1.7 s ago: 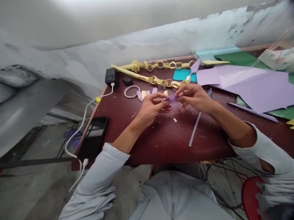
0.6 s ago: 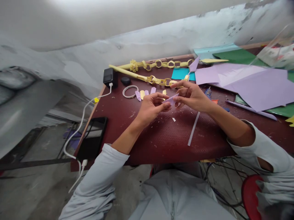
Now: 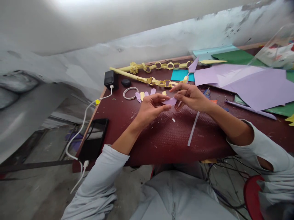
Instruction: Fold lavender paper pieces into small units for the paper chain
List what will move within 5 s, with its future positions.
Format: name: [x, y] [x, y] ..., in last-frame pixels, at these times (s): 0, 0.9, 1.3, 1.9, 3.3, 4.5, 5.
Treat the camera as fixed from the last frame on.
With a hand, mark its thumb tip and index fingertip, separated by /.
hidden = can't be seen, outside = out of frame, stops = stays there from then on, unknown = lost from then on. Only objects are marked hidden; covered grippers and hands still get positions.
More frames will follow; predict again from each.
left hand: [174, 106]/[170, 100] [171, 100]/[169, 102] [172, 100]/[167, 98] [171, 98]/[169, 99] [175, 102]/[169, 106] [171, 100]/[165, 100] [173, 103]/[169, 102]
right hand: [172, 96]/[170, 94] [172, 103]/[171, 102] [172, 101]/[173, 97] [173, 98]/[173, 98] [169, 101]/[173, 104] [174, 109]/[172, 99] [170, 104]/[174, 102]

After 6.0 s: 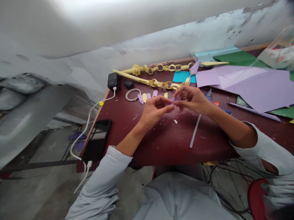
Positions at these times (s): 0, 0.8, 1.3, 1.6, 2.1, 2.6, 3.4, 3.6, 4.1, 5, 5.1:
small folded lavender paper piece: [173, 101] [174, 102] [173, 104] [174, 106] [173, 104] [174, 107] [173, 103] [174, 106] [173, 104] [140, 90] [143, 90]
small folded yellow paper piece: [166, 95] [166, 95] [166, 95] [166, 95] [166, 95] [166, 95] [166, 95] [166, 95] [166, 95] [162, 98] [159, 94]
left hand: [177, 106]/[171, 104] [178, 108]/[171, 104] [176, 107]/[170, 100] [176, 107]/[171, 106] [176, 106]/[171, 105] [177, 109]/[174, 109] [174, 106]/[169, 109] [176, 108]/[172, 106] [174, 107]/[173, 104] [143, 91]/[135, 85] [147, 93]/[138, 85]
right hand: [173, 105]/[175, 98] [172, 104]/[173, 100] [172, 106]/[173, 104] [173, 104]/[174, 104] [173, 104]/[172, 101] [173, 109]/[178, 111] [179, 97]/[183, 100] [174, 106]/[177, 106] [172, 106]/[171, 101] [167, 97]/[168, 99] [166, 96]/[167, 97]

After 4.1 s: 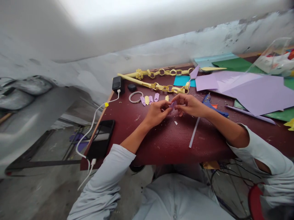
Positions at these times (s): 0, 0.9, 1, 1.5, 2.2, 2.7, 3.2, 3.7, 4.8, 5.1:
small folded lavender paper piece: [173, 106] [143, 92] [145, 93] [158, 96] [160, 96] [161, 100] [162, 98] [162, 99] hidden hidden
small folded yellow paper piece: [167, 98] [164, 100] [162, 97] [160, 94] [164, 92] [165, 99] [166, 102] [169, 101] [164, 97] [163, 96]
left hand: [175, 109]/[174, 106] [145, 94]/[138, 88] [149, 95]/[141, 88] [163, 97]/[160, 97] [160, 94]/[157, 93] [155, 102]/[156, 101] [157, 99]/[159, 98] [158, 101]/[161, 98] [163, 104]/[167, 103] [164, 106]/[167, 103]
right hand: [173, 108]/[172, 104] [168, 100]/[169, 102] [167, 98]/[168, 99] [159, 100]/[164, 93] [162, 97]/[166, 100] [165, 98]/[166, 97] [165, 105]/[163, 104] [168, 104]/[167, 103] [167, 102]/[165, 103] unknown

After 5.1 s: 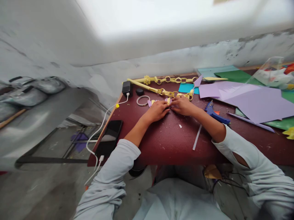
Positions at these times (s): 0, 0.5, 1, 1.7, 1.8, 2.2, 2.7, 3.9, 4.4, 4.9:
small lavender paper rectangle: [209, 90] [209, 90] [209, 90] [209, 90] [209, 90] [202, 91] [208, 87] [178, 110] [180, 112] [176, 111]
left hand: [169, 110]/[172, 108] [171, 111]/[171, 109] [172, 111]/[171, 109] [170, 109]/[170, 110] [171, 110]/[171, 109] [174, 114]/[173, 110] [175, 112]/[175, 106] [178, 105]/[170, 93] [180, 111]/[177, 105] [177, 107]/[174, 104]

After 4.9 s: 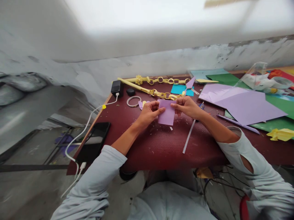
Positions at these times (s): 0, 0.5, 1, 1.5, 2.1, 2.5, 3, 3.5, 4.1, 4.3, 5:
small lavender paper rectangle: [167, 112] [167, 108] [170, 103] [173, 107] [177, 120] [175, 115] [175, 119] [171, 114] [172, 112] [173, 113] [173, 115]
left hand: [168, 109]/[165, 106] [168, 112]/[165, 108] [166, 111]/[161, 107] [165, 109]/[160, 107] [170, 116]/[162, 108] [166, 113]/[156, 108] [169, 113]/[165, 110] [166, 108]/[162, 105] [165, 106]/[162, 105] [168, 106]/[165, 106] [168, 105]/[165, 108]
right hand: [169, 106]/[176, 110] [172, 101]/[178, 107] [175, 98]/[180, 103] [177, 98]/[179, 93] [168, 111]/[171, 114] [181, 102]/[182, 104] [170, 112]/[171, 113] [175, 106]/[179, 108] [174, 101]/[174, 101] [169, 105]/[170, 107] [168, 107]/[170, 108]

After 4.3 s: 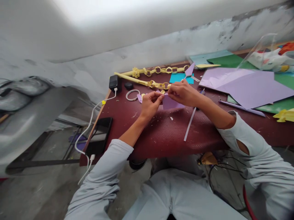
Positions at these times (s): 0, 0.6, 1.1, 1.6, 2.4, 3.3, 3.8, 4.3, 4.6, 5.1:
small lavender paper rectangle: [172, 103] [172, 104] [171, 100] [168, 98] [170, 100] [161, 97] [174, 113] [169, 107] [168, 106] [171, 106]
left hand: [166, 95]/[164, 97] [167, 95]/[164, 98] [166, 95]/[161, 99] [164, 95]/[158, 99] [163, 93]/[161, 97] [151, 87]/[151, 93] [170, 98]/[168, 102] [165, 92]/[162, 98] [166, 91]/[162, 97] [165, 93]/[163, 96]
right hand: [168, 95]/[169, 97] [167, 97]/[169, 98] [173, 94]/[179, 95] [173, 96]/[182, 97] [171, 94]/[175, 94] [176, 93]/[186, 94] [166, 105]/[176, 106] [168, 106]/[184, 102] [171, 107]/[186, 104] [169, 97]/[172, 97]

